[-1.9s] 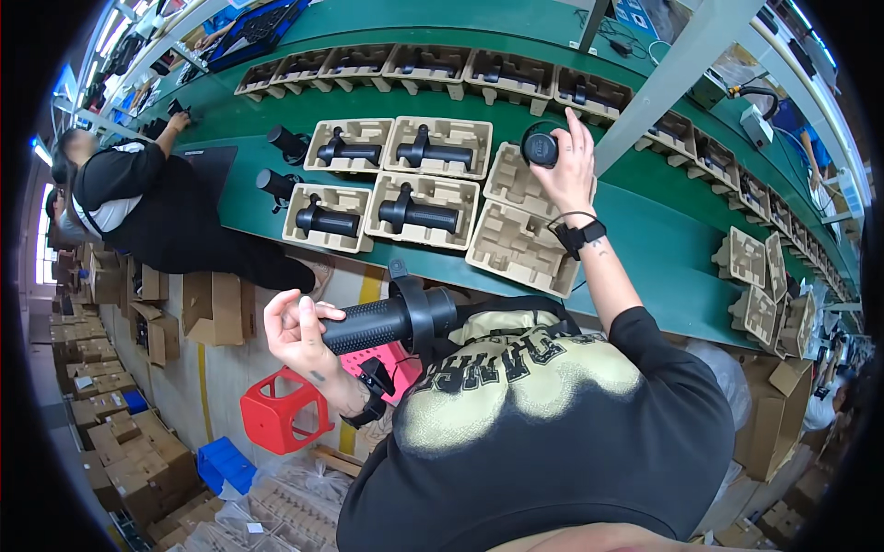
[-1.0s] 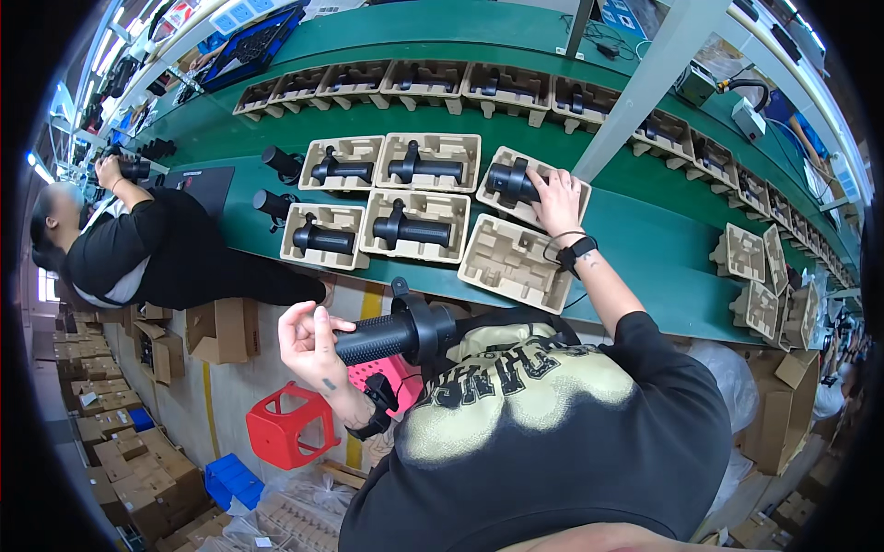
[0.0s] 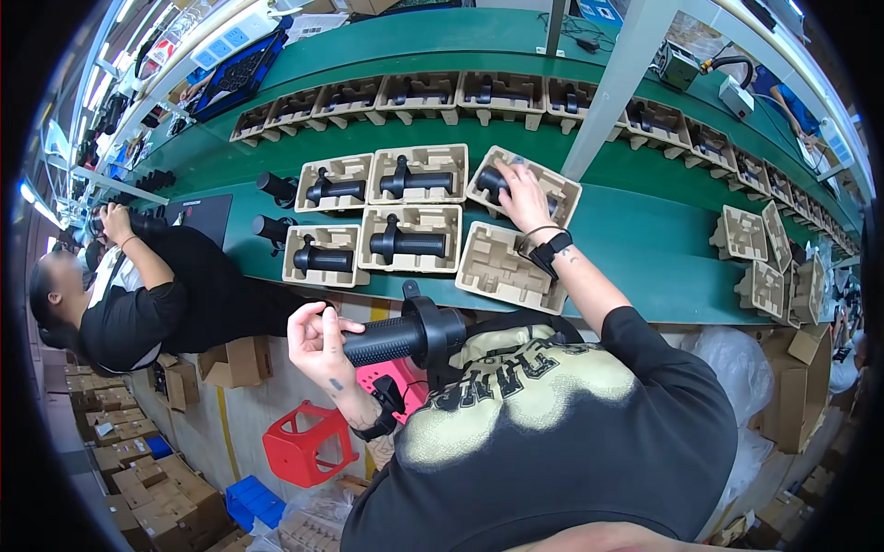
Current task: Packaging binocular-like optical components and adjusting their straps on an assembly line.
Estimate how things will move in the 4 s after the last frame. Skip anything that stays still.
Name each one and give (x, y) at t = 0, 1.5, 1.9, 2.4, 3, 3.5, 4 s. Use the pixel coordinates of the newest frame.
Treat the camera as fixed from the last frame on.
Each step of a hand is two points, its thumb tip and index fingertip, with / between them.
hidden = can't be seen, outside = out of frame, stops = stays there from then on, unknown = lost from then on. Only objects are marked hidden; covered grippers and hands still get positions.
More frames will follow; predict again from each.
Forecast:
black cylindrical optical component: (406, 335) (503, 265) (518, 274) (518, 271) (505, 271) stops
beige molded pulp tray: (764, 288) (764, 288) (764, 288) (764, 288) (756, 293) (693, 271) (644, 286)
beige molded pulp tray: (742, 233) (742, 233) (742, 233) (742, 233) (742, 233) (723, 216) (654, 214)
left hand: (329, 309)/(321, 303) (497, 291)/(484, 272) (508, 295)/(505, 260) (500, 292)/(506, 260) (664, 293)/(674, 272) (657, 262)/(669, 240) (598, 284)/(592, 263)
right hand: (500, 196)/(499, 168) (520, 273)/(515, 248) (560, 268)/(580, 246) (582, 271)/(610, 247) (726, 291)/(733, 278) (706, 248)/(716, 229) (660, 261)/(652, 238)

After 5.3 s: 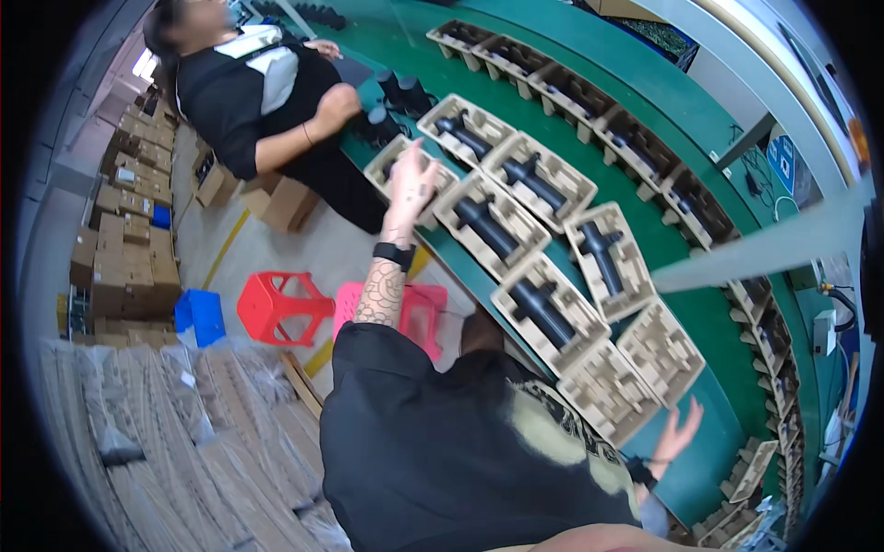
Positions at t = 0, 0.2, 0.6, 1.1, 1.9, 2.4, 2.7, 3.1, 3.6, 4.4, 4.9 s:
black cylindrical optical component: (383, 124) (383, 124) (383, 124) (386, 124) (390, 123) (351, 124) (491, 250) (588, 307) (650, 391) (693, 369) (654, 342)
black cylindrical optical component: (362, 127) (362, 127) (362, 127) (362, 127) (362, 127) (362, 127) (362, 127) (364, 122) (299, 150) (450, 360) (484, 367)
left hand: (438, 162)/(423, 140) (406, 141)/(401, 144) (442, 210)/(439, 213) (449, 236)/(451, 244) (399, 129)/(380, 105) (318, 137)/(313, 135) (433, 210)/(445, 213) (377, 116)/(368, 96) (290, 156)/(269, 155) (466, 316)/(500, 319) (477, 333)/(513, 331)
right hand: (677, 410)/(694, 400) (677, 446)/(685, 442) (666, 430)/(674, 424) (632, 369)/(635, 359) (613, 341)/(617, 330) (588, 315)/(605, 299) (439, 263)/(460, 221) (559, 326)/(576, 310) (633, 410)/(641, 386) (678, 379)/(689, 354) (661, 361)/(668, 333)

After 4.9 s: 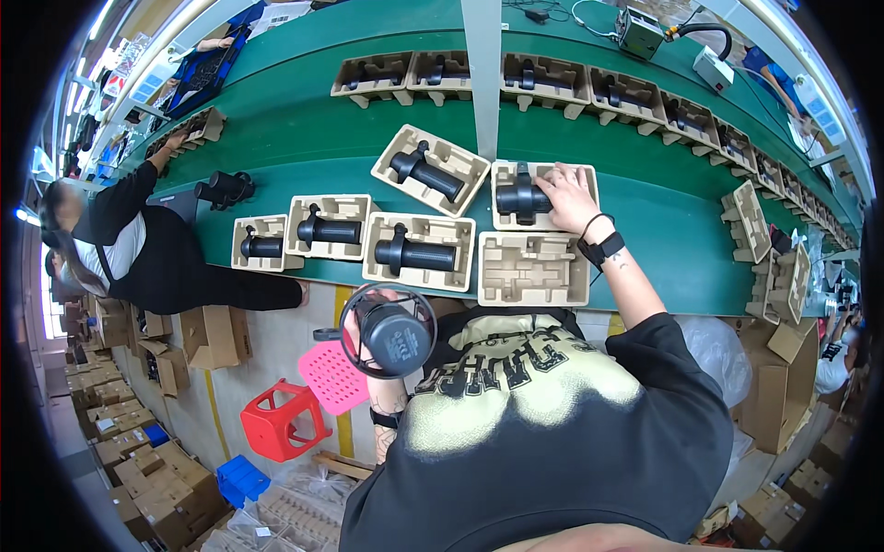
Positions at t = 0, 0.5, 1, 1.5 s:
black cylindrical optical component: (389, 333) (493, 262) (525, 282) (519, 275)
left hand: (347, 309)/(370, 286) (508, 288)/(525, 306) (443, 270)/(459, 270) (447, 264)/(441, 253)
right hand: (556, 207)/(539, 179) (498, 311)/(474, 259) (548, 295)/(530, 271) (533, 278)/(524, 261)

